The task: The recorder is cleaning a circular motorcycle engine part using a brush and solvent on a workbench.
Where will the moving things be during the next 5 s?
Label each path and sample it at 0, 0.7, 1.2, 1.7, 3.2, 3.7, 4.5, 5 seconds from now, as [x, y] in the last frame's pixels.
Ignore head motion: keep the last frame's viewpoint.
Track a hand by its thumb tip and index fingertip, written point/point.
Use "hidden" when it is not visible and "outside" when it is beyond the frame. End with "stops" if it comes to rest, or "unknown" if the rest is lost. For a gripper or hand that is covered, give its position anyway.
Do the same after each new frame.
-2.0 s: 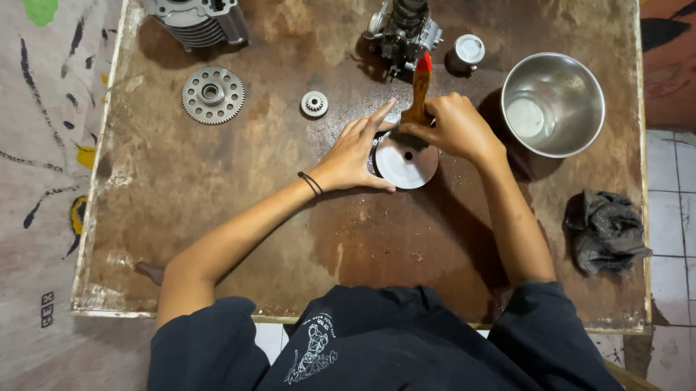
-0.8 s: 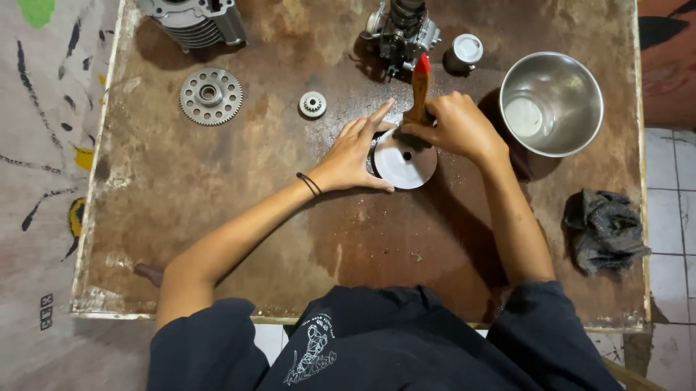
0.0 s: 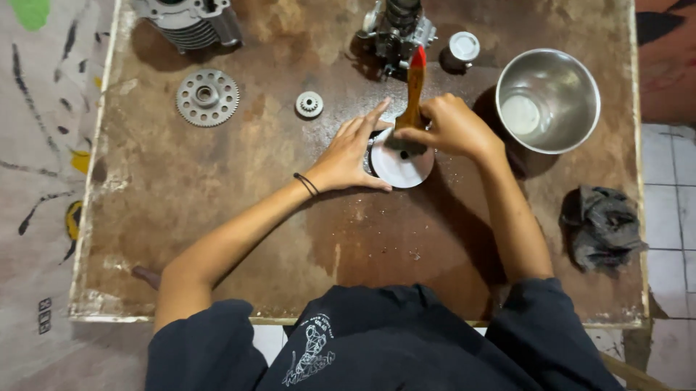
wooden paintbrush with red tip: [413, 100] [417, 97] [420, 98] [421, 103] [416, 105] [416, 117] [421, 127] [439, 130]
right hand: [402, 139]/[424, 131] [403, 125]/[422, 119] [405, 141]/[431, 131] [404, 134]/[419, 124] [399, 134]/[411, 124] [405, 161]/[412, 144] [411, 163]/[416, 146] [419, 158]/[416, 140]

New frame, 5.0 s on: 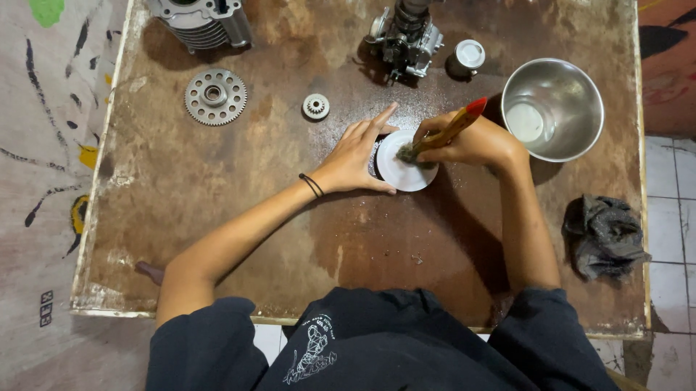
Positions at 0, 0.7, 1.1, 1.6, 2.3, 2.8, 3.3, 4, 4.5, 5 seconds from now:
wooden paintbrush with red tip: [443, 134] [443, 139] [441, 132] [441, 142] [438, 146] [438, 138] [420, 160] [420, 149] [411, 152] [417, 142]
right hand: [422, 161]/[420, 143] [425, 166]/[418, 155] [425, 165]/[419, 151] [422, 169]/[416, 157] [425, 177]/[418, 163] [417, 167]/[413, 154] [407, 186]/[406, 175] [409, 183]/[410, 170] [402, 175]/[405, 167] [401, 172]/[403, 165]

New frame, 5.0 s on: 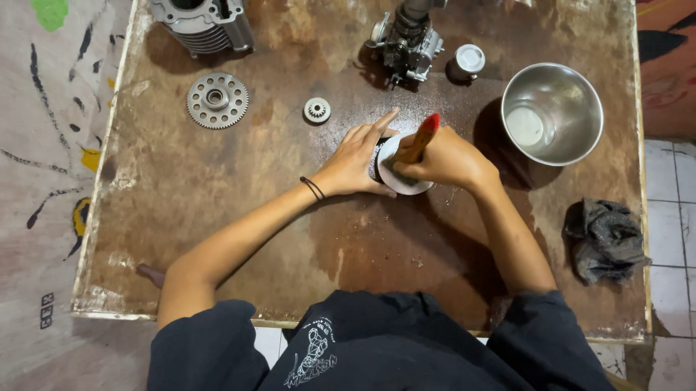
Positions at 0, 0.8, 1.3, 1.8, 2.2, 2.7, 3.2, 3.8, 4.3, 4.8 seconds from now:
wooden paintbrush with red tip: [416, 144] [409, 157] [411, 149] [405, 160] [402, 164] [405, 153] [394, 172] [399, 162] [394, 173] [400, 158]
right hand: [401, 175]/[402, 167] [401, 175]/[405, 169] [398, 177]/[402, 168] [397, 172]/[407, 168] [397, 183]/[406, 181] [396, 172]/[401, 167] [389, 183]/[393, 171] [392, 173]/[408, 167] [389, 191]/[393, 181] [387, 173]/[408, 171]

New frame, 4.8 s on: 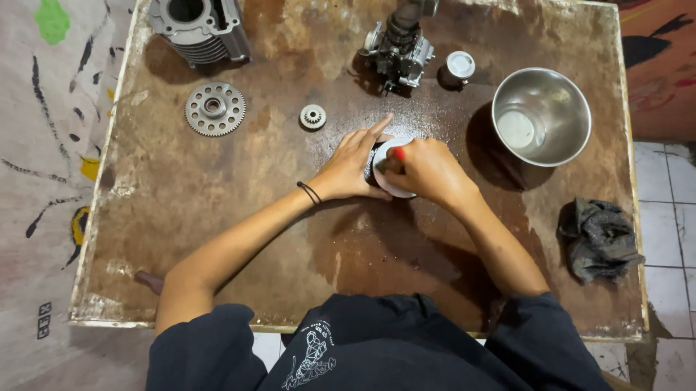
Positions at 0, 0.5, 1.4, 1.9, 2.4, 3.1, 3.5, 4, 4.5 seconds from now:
wooden paintbrush with red tip: [394, 162] [381, 177] [397, 156] [396, 167] [404, 152] [387, 158] [385, 162] [379, 164] [378, 144]
left hand: [390, 198]/[390, 113] [387, 192]/[388, 114] [390, 199]/[388, 113] [391, 200]/[388, 114] [391, 202]/[387, 114] [387, 199]/[387, 114] [389, 198]/[389, 113] [389, 199]/[388, 115] [388, 200]/[392, 144]
right hand: [382, 176]/[402, 174] [378, 184]/[387, 175] [389, 168]/[401, 163] [389, 191]/[398, 181] [391, 175]/[408, 169] [381, 172]/[388, 151] [381, 166]/[389, 146] [379, 178]/[374, 168] [393, 154]/[392, 142]

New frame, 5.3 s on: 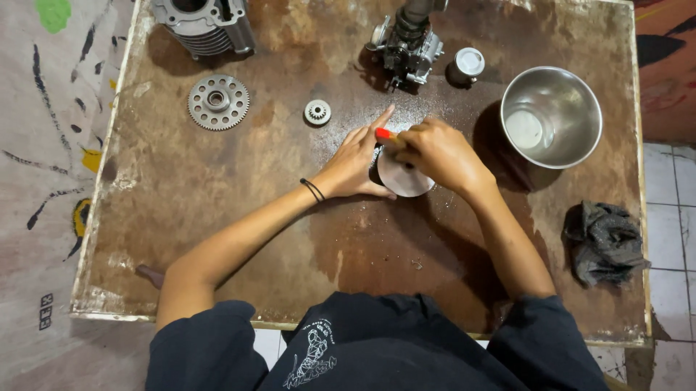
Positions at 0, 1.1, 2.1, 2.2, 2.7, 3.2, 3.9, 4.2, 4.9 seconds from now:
wooden paintbrush with red tip: [396, 142] [393, 125] [394, 120] [396, 118] [398, 111] [386, 134] stops
right hand: [403, 153]/[403, 141] [394, 158]/[402, 147] [398, 156]/[401, 147] [393, 159]/[398, 149] [399, 146]/[407, 138] [388, 168]/[391, 146] [391, 168]/[399, 155] [392, 156]/[399, 145] [390, 158]/[397, 147]

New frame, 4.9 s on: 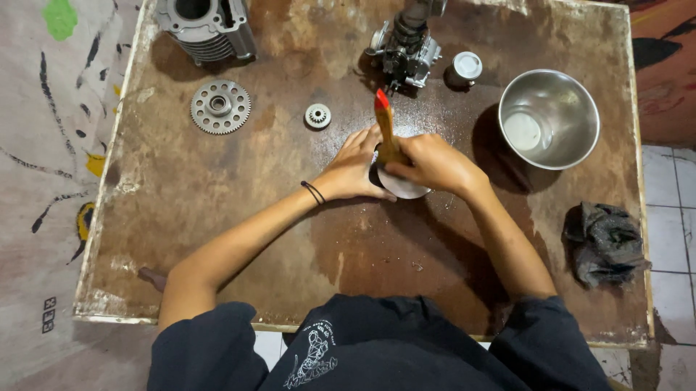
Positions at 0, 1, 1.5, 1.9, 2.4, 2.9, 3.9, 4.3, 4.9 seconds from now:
wooden paintbrush with red tip: [387, 136] [399, 116] [384, 136] [412, 133] [448, 138] [422, 182] [404, 177] [391, 181] [393, 133]
right hand: [390, 161]/[397, 150] [399, 153]/[406, 144] [390, 163]/[395, 153] [399, 172]/[402, 158] [422, 162]/[428, 155] [410, 198]/[410, 190] [405, 183]/[404, 170] [401, 198]/[398, 180] [398, 158]/[404, 148]

